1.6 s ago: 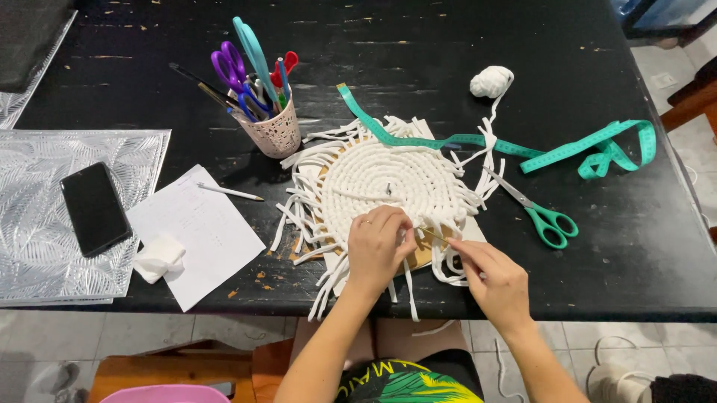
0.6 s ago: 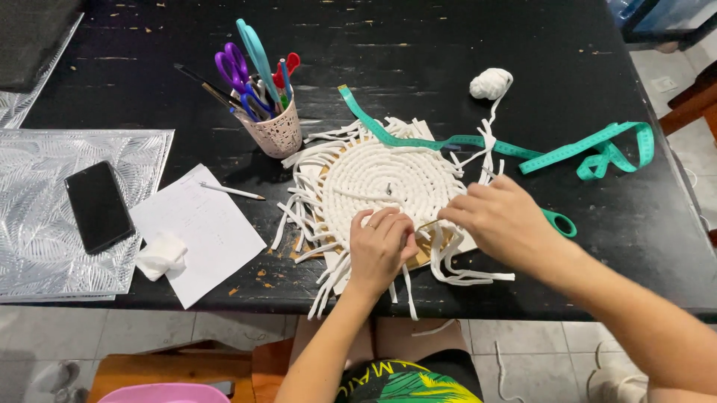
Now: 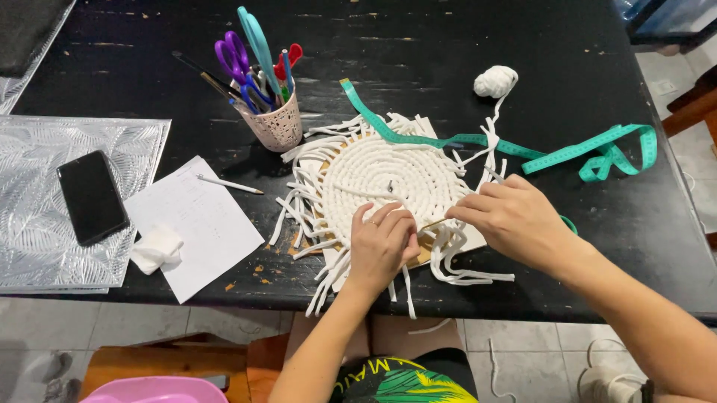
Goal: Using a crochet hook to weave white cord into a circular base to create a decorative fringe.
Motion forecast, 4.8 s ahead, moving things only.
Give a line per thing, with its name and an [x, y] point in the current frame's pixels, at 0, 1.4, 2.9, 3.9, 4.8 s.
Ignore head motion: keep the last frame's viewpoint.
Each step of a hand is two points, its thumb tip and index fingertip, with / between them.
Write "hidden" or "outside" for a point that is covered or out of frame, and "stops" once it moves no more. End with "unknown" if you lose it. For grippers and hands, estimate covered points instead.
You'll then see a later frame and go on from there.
gold metal crochet hook: [435, 223] [463, 234] [599, 263] stops
left hand: [413, 231]/[412, 229] [424, 233]/[412, 220] [399, 282]/[397, 260] [401, 272]/[397, 268] [341, 288]/[343, 281]
right hand: [470, 213]/[460, 216] [498, 219]/[474, 223] [425, 255]/[426, 253] [425, 252]/[426, 248] [401, 246]/[389, 246]

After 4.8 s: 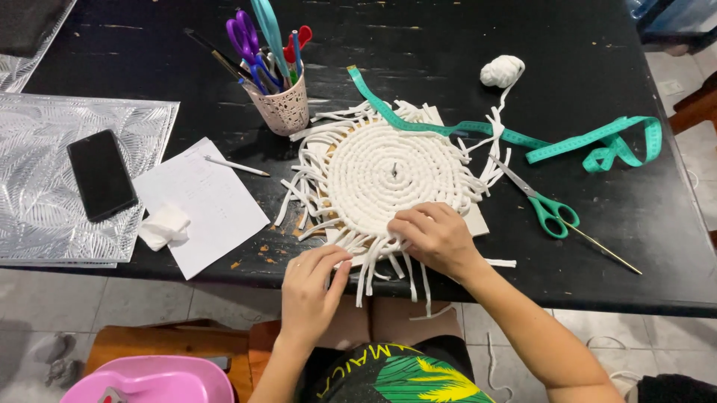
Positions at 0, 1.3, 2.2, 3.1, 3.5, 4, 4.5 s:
left hand: [346, 264]/[349, 257] [392, 239]/[383, 234] [405, 244]/[391, 204] [397, 295]/[406, 284] [420, 266]/[438, 257] [412, 253]/[407, 253] [412, 246]/[411, 244]
right hand: [406, 227]/[394, 226] [422, 275]/[426, 273] [433, 245]/[426, 201] [428, 281]/[441, 271] [434, 283]/[442, 278] [422, 263]/[419, 259] [423, 252]/[420, 250]

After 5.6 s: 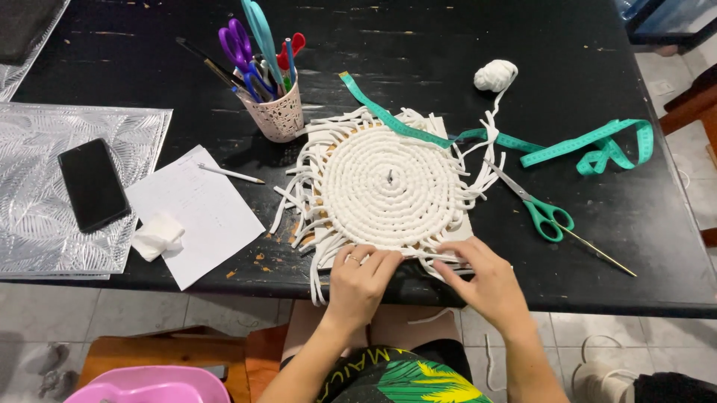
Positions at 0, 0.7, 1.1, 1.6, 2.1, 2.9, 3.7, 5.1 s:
left hand: [395, 253]/[397, 257] [397, 257]/[397, 257] [407, 281]/[400, 281] [422, 241]/[422, 237] [417, 240]/[413, 242] [419, 259]/[409, 271] [422, 290]/[407, 298] [339, 271]/[333, 249]
right hand: [437, 265]/[438, 250] [417, 249]/[418, 245] [416, 246]/[421, 245] [421, 251]/[431, 242] [429, 253]/[428, 248] [428, 253]/[429, 253] [432, 238]/[436, 234] [410, 135]/[425, 133]

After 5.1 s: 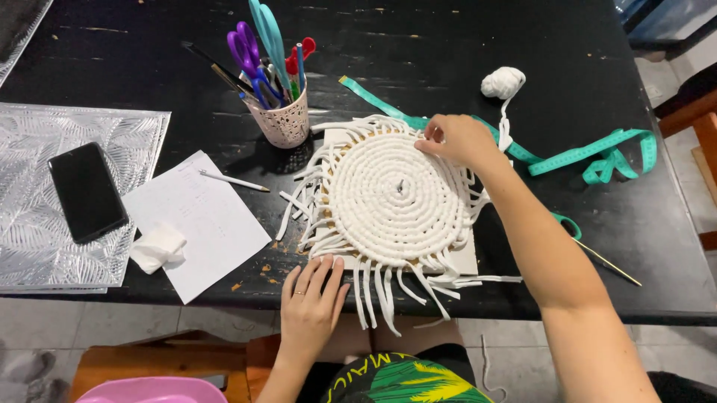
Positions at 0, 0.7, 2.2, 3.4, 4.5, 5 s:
left hand: [346, 284]/[340, 262] [343, 294]/[339, 268] [403, 240]/[396, 186] [417, 236]/[397, 173] [431, 257]/[445, 215] [429, 245]/[440, 206]
right hand: [416, 144]/[430, 142] [431, 177]/[453, 170] [393, 278]/[407, 272] [460, 316]/[456, 302] [456, 270]/[467, 243] [453, 259]/[469, 258]

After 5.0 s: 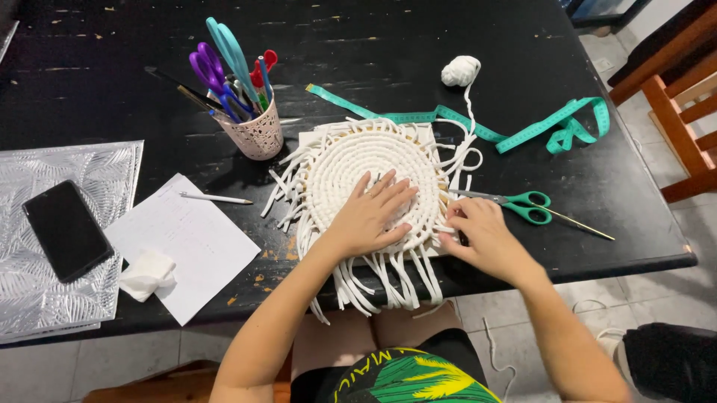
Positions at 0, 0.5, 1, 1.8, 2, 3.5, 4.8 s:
left hand: [412, 230]/[418, 192] [415, 235]/[419, 192] [417, 240]/[422, 200] [383, 212]/[366, 161] [383, 214]/[369, 169] [362, 290]/[346, 294] [375, 283]/[390, 281]
right hand: [438, 241]/[452, 238] [515, 301]/[515, 307] [439, 201]/[451, 183] [440, 183]/[444, 173] [448, 163]/[443, 159] [384, 277]/[390, 274] [408, 287]/[409, 275]

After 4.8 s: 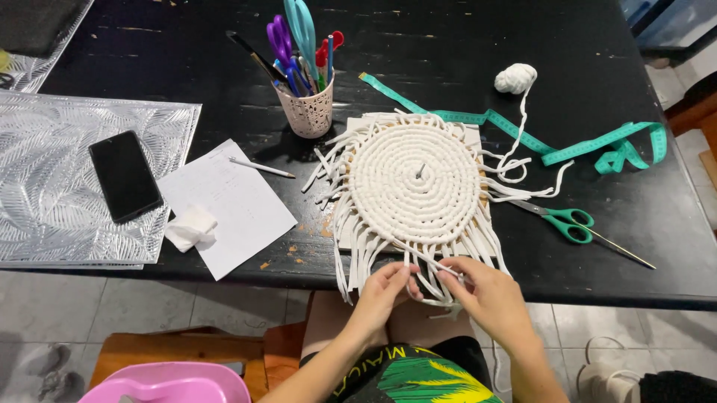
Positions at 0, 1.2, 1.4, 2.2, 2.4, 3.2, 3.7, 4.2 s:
left hand: [408, 269]/[422, 270] [400, 260]/[403, 250] [406, 278]/[401, 261] [392, 248]/[390, 248] [379, 239]/[383, 243] [361, 286]/[366, 281] [402, 239]/[405, 235] [407, 241]/[404, 234]
right hand: [441, 277]/[441, 267] [408, 271]/[412, 265] [416, 265]/[416, 263] [409, 268]/[418, 247] [417, 258]/[418, 246] [402, 242]/[409, 242] [410, 244]/[415, 239] [409, 246]/[408, 239]

